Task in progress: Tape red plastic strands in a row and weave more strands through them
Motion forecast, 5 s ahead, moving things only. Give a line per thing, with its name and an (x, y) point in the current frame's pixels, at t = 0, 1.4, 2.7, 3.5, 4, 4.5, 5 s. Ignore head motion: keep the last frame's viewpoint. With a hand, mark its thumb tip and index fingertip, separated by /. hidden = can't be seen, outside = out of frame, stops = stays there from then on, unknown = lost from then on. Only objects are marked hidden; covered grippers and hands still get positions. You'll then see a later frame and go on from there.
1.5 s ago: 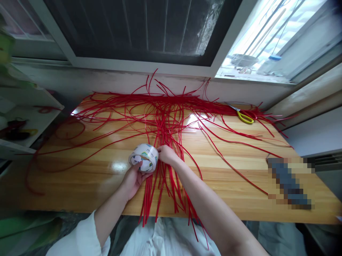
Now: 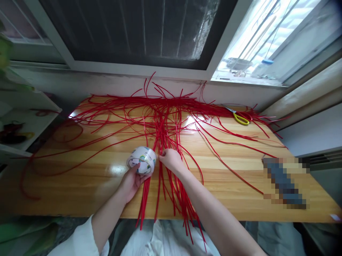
right hand: (160, 156)/(162, 158) (155, 156)/(158, 159) (155, 155)/(156, 159) (154, 154)/(154, 157) (154, 154)/(153, 157) (153, 154)/(153, 158) (157, 175)/(161, 173)

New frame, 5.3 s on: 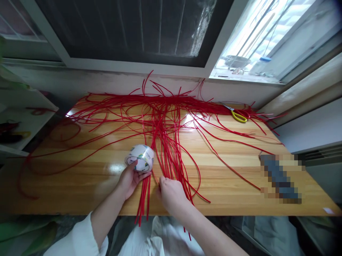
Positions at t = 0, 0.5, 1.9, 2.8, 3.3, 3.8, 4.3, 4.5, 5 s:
right hand: (161, 188)/(161, 186) (158, 194)/(164, 199) (152, 193)/(152, 199) (171, 180)/(170, 181) (165, 174)/(164, 179) (162, 182)/(160, 184) (160, 182)/(157, 171) stops

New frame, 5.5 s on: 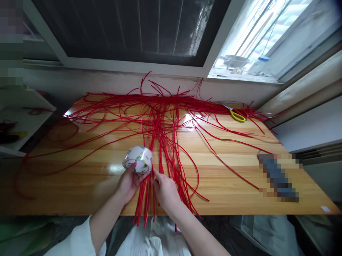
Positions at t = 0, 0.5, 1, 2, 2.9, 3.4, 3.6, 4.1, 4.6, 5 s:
right hand: (155, 179)/(153, 169) (156, 185)/(151, 171) (156, 183)/(151, 171) (155, 183)/(150, 175) (163, 184)/(165, 181) (168, 181)/(168, 182) (160, 185)/(159, 180) (153, 193)/(153, 179) (159, 192)/(157, 176) (154, 189)/(152, 174)

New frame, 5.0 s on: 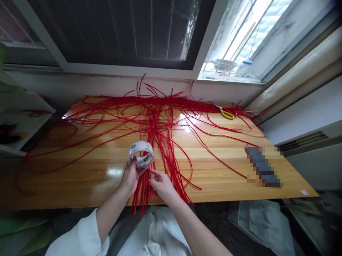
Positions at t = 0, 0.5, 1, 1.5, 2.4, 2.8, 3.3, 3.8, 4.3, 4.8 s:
roll of clear tape: (141, 154) (143, 156) (143, 156) (143, 157) (146, 156) (144, 156) (144, 156) (143, 156) (146, 156) (149, 157)
left hand: (137, 156)/(139, 155) (139, 158)/(138, 155) (139, 159)/(138, 157) (139, 160)/(138, 158) (141, 160)/(138, 160) (139, 158)/(139, 157) (138, 158)/(140, 156) (138, 158)/(139, 156) (140, 159)/(138, 159) (144, 162)/(139, 161)
right hand: (150, 180)/(149, 168) (152, 184)/(152, 170) (151, 185)/(149, 173) (151, 187)/(149, 173) (156, 180)/(158, 179) (152, 175)/(154, 173) (164, 175)/(162, 169) (156, 181)/(153, 167) (154, 182)/(150, 171) (154, 182)/(151, 171)

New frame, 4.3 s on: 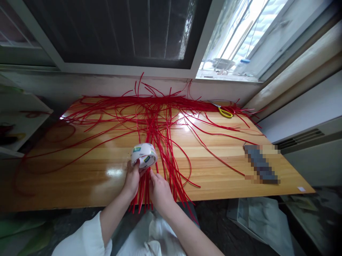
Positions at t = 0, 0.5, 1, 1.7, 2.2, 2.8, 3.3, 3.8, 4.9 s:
roll of clear tape: (144, 156) (148, 157) (154, 158) (156, 154) (148, 159) (164, 153) (145, 154) (133, 154) (142, 155)
row of red plastic strands: (143, 189) (144, 189) (145, 194) (145, 196) (142, 194) (142, 191) stops
left hand: (139, 158)/(137, 158) (143, 161)/(138, 160) (149, 165)/(143, 157) (148, 175)/(141, 149) (149, 174)/(135, 149) (147, 173)/(137, 150) (148, 167)/(142, 148) (134, 155)/(138, 152) (139, 154)/(143, 154)

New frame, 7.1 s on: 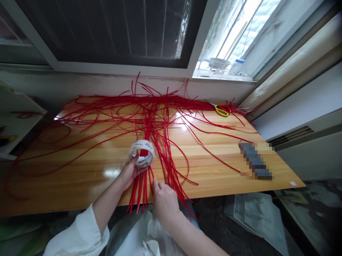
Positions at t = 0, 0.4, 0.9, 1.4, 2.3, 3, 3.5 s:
right hand: (158, 192)/(154, 180) (159, 194)/(155, 180) (158, 199)/(154, 181) (160, 211)/(152, 198) (171, 171)/(169, 168) (162, 183)/(158, 171) (162, 188)/(155, 174)

